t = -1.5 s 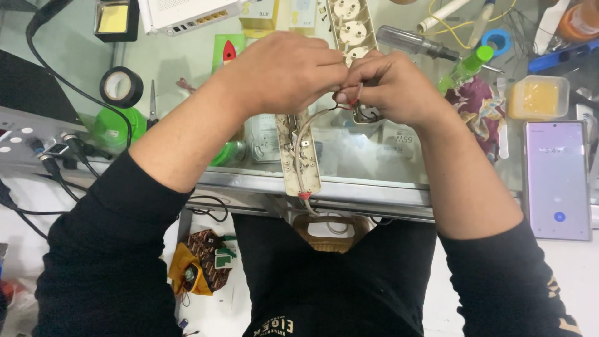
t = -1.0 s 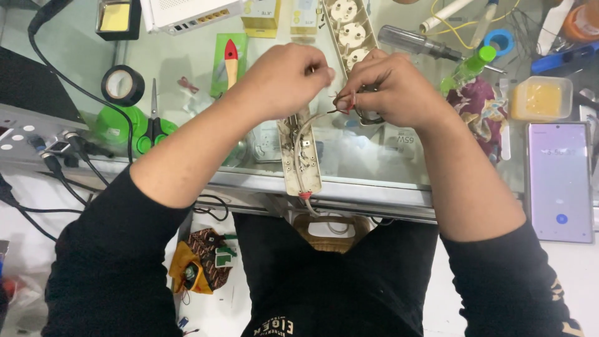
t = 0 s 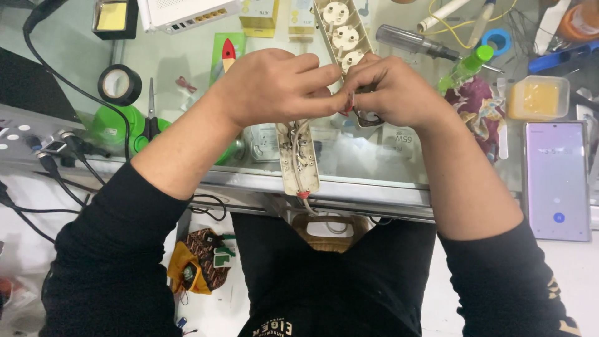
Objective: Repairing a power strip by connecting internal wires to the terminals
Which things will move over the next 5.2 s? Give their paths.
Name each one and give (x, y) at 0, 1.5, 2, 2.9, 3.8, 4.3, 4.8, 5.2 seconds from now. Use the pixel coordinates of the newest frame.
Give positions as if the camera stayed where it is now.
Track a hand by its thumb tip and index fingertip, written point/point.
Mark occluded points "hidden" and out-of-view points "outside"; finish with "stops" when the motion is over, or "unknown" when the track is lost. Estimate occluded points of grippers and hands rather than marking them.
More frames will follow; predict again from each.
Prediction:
left hand: (329, 77)/(340, 92) (321, 85)/(312, 102) (316, 85)/(336, 71) (322, 96)/(322, 109) (324, 102)/(320, 114) (331, 98)/(319, 103) (325, 99)/(320, 115) (317, 97)/(328, 96)

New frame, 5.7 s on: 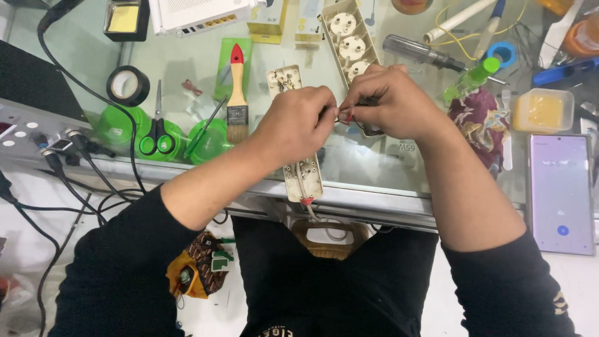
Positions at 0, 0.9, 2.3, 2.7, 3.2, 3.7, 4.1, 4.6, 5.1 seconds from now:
left hand: (333, 110)/(330, 113) (325, 107)/(328, 114) (337, 111)/(333, 122) (332, 108)/(346, 102) (331, 105)/(337, 106) (334, 111)/(332, 125) (328, 111)/(333, 128) (267, 112)/(285, 132) (268, 179)/(267, 169)
right hand: (345, 116)/(346, 117) (343, 116)/(351, 118) (342, 117)/(346, 117) (344, 115)/(348, 116) (345, 116)/(349, 117) (340, 122)/(344, 121) (396, 89)/(359, 71) (416, 63)/(389, 46) (369, 116)/(371, 114)

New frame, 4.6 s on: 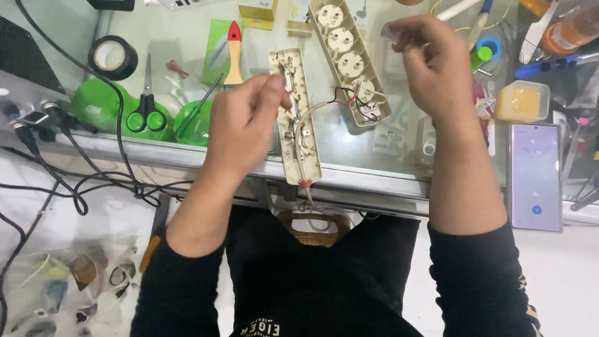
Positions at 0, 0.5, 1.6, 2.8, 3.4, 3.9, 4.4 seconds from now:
cream power strip base with metal contacts: (295, 117) (295, 117) (290, 122) (294, 117) (294, 111) (291, 111) (304, 109)
cream power strip cover with round sockets: (348, 56) (348, 56) (348, 56) (348, 56) (342, 101) (306, 94) (306, 94)
grey power cord with red and black wire ends: (298, 140) (298, 140) (299, 152) (304, 149) (308, 159) (305, 163) (310, 180)
left hand: (279, 82)/(290, 109) (269, 157)/(268, 147) (288, 133)/(282, 115) (288, 132)/(284, 114) (311, 203)/(292, 212) (306, 189)/(300, 198) (308, 214)/(302, 219)
right hand: (416, 49)/(392, 30) (369, 99)/(370, 98) (310, 197)/(311, 183) (353, 140)/(405, 87) (338, 178)/(374, 136) (306, 182)/(315, 176) (303, 176)/(319, 175)

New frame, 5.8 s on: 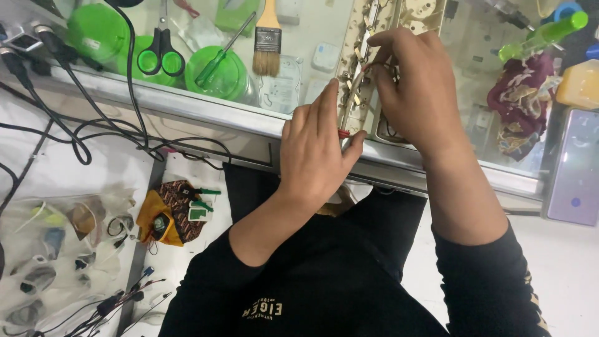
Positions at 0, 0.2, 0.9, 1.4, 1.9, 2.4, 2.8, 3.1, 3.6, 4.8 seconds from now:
cream power strip base with metal contacts: (365, 51) (365, 53) (364, 48) (366, 48) (364, 46) (363, 52) (366, 51) (370, 50) (372, 44) (376, 43)
cream power strip cover with round sockets: (420, 23) (420, 23) (420, 23) (420, 23) (420, 23) (420, 23) (420, 23) (423, 53) (412, 45) (418, 54)
grey power cord with red and black wire ends: (348, 112) (349, 114) (337, 130) (339, 131) (337, 134) (336, 141) (339, 148) (344, 134) (344, 134) (370, 110)
left hand: (363, 132)/(335, 82) (365, 134)/(335, 89) (337, 167)/(327, 128) (335, 172)/(326, 126) (331, 175)/(326, 126) (337, 185)/(321, 121) (340, 174)/(314, 118) (345, 142)/(327, 107) (350, 130)/(344, 101) (364, 103)/(361, 102)
right hand: (383, 70)/(373, 44) (386, 76)/(372, 52) (381, 92)/(373, 91) (371, 100)/(371, 95) (377, 101)/(365, 99) (376, 120)/(364, 110) (450, 128)/(468, 89) (379, 156)/(435, 103) (409, 125)/(411, 108) (390, 116)/(389, 114)

